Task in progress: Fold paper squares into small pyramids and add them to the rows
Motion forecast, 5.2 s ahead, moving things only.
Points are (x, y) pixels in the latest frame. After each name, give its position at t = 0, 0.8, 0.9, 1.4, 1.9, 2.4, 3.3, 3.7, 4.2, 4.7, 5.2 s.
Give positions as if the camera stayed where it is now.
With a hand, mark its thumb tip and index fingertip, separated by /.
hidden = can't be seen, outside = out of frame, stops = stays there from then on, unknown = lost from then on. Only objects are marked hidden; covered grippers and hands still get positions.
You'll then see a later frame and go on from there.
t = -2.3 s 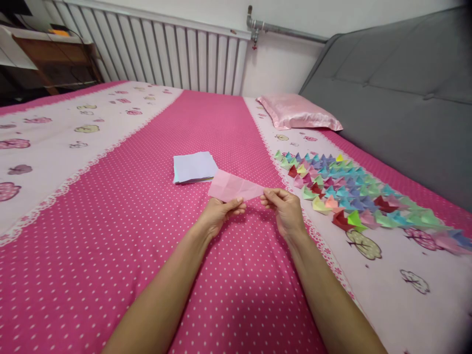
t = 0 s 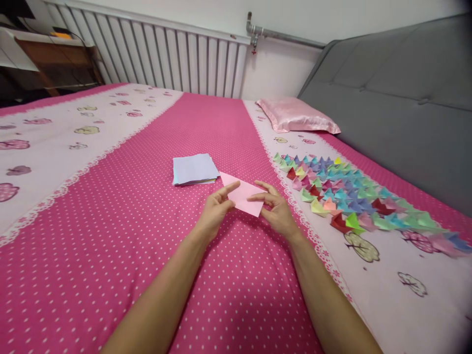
pink paper square: (244, 195) (248, 192) (248, 192) (246, 188) (248, 190) (245, 190) (234, 185) (253, 202) (255, 205) (257, 207) (252, 215)
left hand: (238, 205)/(240, 182) (251, 204)/(247, 186) (252, 204)/(244, 182) (251, 201)/(231, 183) (252, 201)/(249, 208) (254, 203)/(249, 208) (233, 188)/(229, 191) (246, 198)/(247, 204) (248, 201)/(247, 208) (249, 200)/(249, 197) unknown
right hand: (253, 206)/(249, 198) (255, 198)/(259, 194) (255, 198)/(264, 190) (261, 193)/(270, 184) (250, 199)/(250, 202) (266, 190)/(267, 195) (254, 206)/(247, 202) (262, 197)/(255, 192) (258, 200)/(255, 194) (245, 207)/(249, 191) (252, 209)/(246, 197)

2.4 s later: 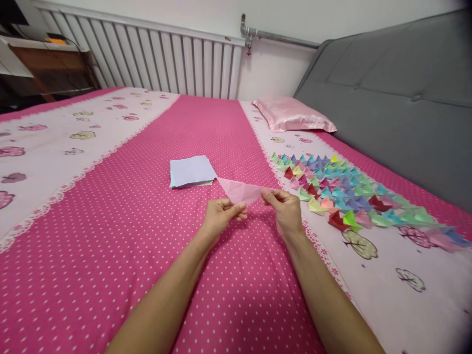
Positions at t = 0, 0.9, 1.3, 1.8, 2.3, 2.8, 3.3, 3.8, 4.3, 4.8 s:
pink paper square: (242, 192) (230, 187) (249, 203) (252, 206) (254, 208) (250, 216) (241, 223) (234, 309) (234, 322) (234, 310)
left hand: (251, 204)/(246, 209) (230, 189)/(226, 193) (243, 200)/(244, 206) (245, 202)/(244, 209) (246, 201)/(246, 198) unknown
right hand: (263, 191)/(263, 196) (251, 208)/(244, 203) (258, 198)/(252, 193) (254, 201)/(251, 195) (242, 208)/(246, 192) (250, 210)/(243, 198) (248, 221)/(235, 205) (255, 305)/(235, 286) (242, 337)/(228, 296) (238, 327)/(231, 280)

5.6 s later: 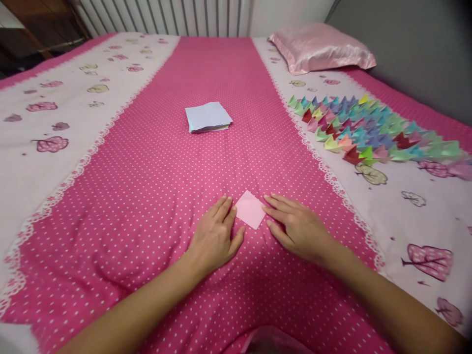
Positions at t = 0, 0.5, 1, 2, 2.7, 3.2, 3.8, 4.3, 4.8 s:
left hand: (245, 228)/(238, 207) (241, 221)/(245, 206) (239, 216)/(244, 205) (241, 206)/(241, 203) (228, 209)/(244, 201) (243, 217)/(249, 204) (242, 213)/(243, 202) (241, 214)/(242, 201) (241, 216)/(246, 214)
right hand: (268, 221)/(261, 206) (270, 215)/(261, 203) (269, 216)/(261, 203) (255, 206)/(255, 200) (275, 208)/(255, 200) (265, 203)/(257, 201) (266, 211)/(260, 198) (266, 212)/(260, 198) (269, 214)/(261, 213)

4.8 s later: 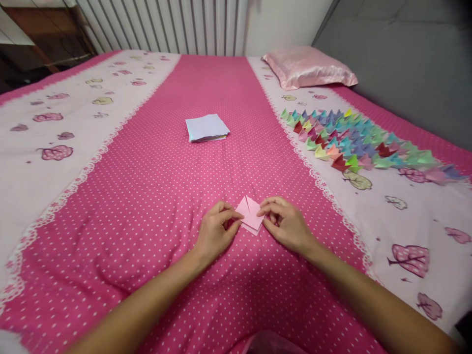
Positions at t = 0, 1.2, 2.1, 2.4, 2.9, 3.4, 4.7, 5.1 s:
pink paper square: (249, 214) (249, 214) (245, 213) (243, 215) (244, 219) (242, 221) (249, 222) (252, 225)
left hand: (239, 220)/(244, 218) (242, 223)/(234, 226) (251, 226)/(245, 216) (249, 227)/(244, 223) (250, 228)/(248, 223) (250, 228)/(245, 217) (246, 223)/(246, 216) (243, 227)/(248, 221)
right hand: (266, 218)/(258, 217) (262, 216)/(266, 217) (257, 218)/(263, 201) (257, 221)/(254, 215) (253, 226)/(248, 215) (254, 226)/(248, 219) (254, 223)/(249, 207) (254, 221)/(249, 214)

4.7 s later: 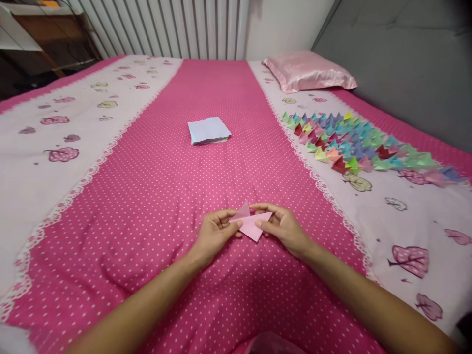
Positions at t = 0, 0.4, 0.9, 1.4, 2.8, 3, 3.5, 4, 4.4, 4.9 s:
pink paper square: (250, 222) (253, 226) (257, 232) (257, 234) (248, 224) (247, 221) (244, 222) (245, 220) (256, 234) (254, 230)
left hand: (247, 224)/(247, 217) (245, 228)/(249, 221) (249, 235)/(256, 234) (250, 230)/(251, 230) (252, 228)/(252, 226) (246, 221)/(245, 224) (238, 216)/(239, 218) (241, 218)/(242, 216) (252, 226)/(256, 219) (263, 241)/(258, 216)
right hand: (255, 224)/(250, 208) (255, 222)/(251, 215) (252, 227)/(250, 226) (253, 227)/(251, 229) (253, 221)/(252, 220) (257, 226)/(252, 220) (255, 232)/(248, 224) (253, 230)/(248, 217) (250, 229)/(245, 216) (257, 224)/(249, 223)

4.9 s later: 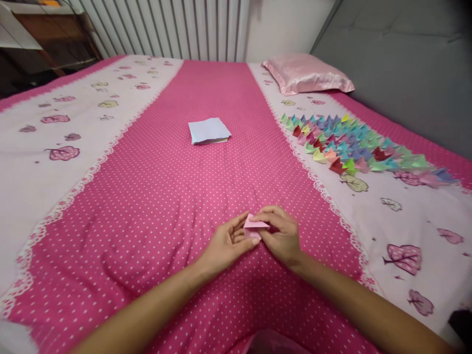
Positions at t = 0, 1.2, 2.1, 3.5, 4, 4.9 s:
pink paper square: (254, 228) (244, 220) stops
left hand: (263, 238)/(257, 215) (238, 226)/(244, 218) (245, 231)/(245, 227) (239, 224)/(241, 220) (234, 217)/(233, 219) (230, 221)/(236, 214)
right hand: (256, 222)/(248, 221) (254, 225)/(239, 217) (249, 230)/(243, 215) (253, 220)/(248, 219) (249, 216)/(250, 214) (253, 220)/(243, 211)

